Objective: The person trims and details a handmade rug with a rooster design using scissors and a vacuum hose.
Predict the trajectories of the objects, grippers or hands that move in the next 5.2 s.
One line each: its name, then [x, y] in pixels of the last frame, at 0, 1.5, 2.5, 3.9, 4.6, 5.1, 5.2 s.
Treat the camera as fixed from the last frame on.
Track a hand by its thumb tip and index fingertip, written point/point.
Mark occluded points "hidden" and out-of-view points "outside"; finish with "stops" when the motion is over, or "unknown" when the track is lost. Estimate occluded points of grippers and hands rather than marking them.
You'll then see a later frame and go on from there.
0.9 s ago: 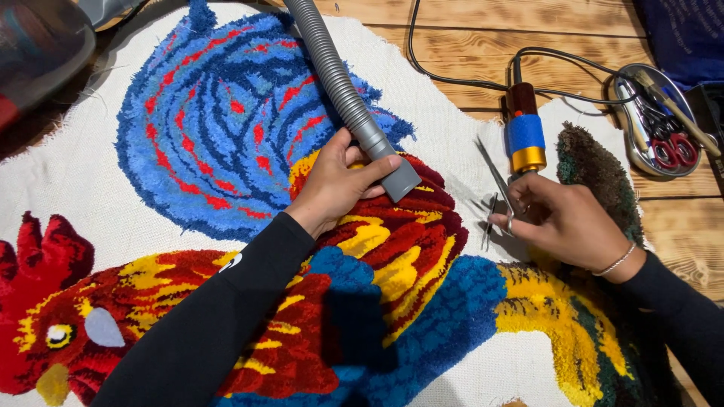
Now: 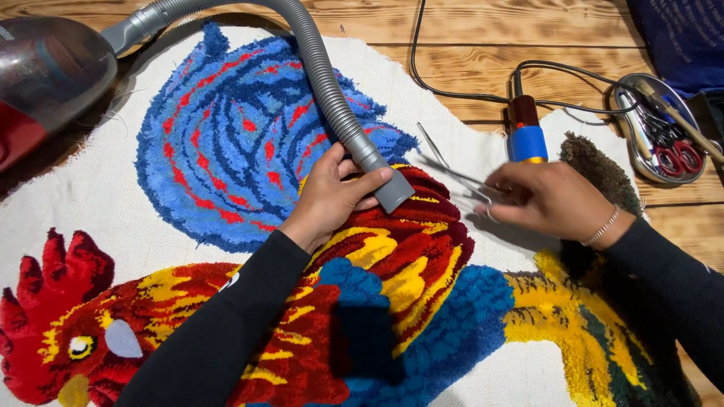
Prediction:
silver metal scissors: [467, 184] [464, 219] [465, 219] [471, 220] stops
right hand: [481, 216]/[494, 191] [523, 238]/[492, 216] [518, 239]/[498, 217] [501, 248]/[502, 228] [502, 254]/[501, 225] [494, 250]/[494, 230] [493, 257]/[501, 228]

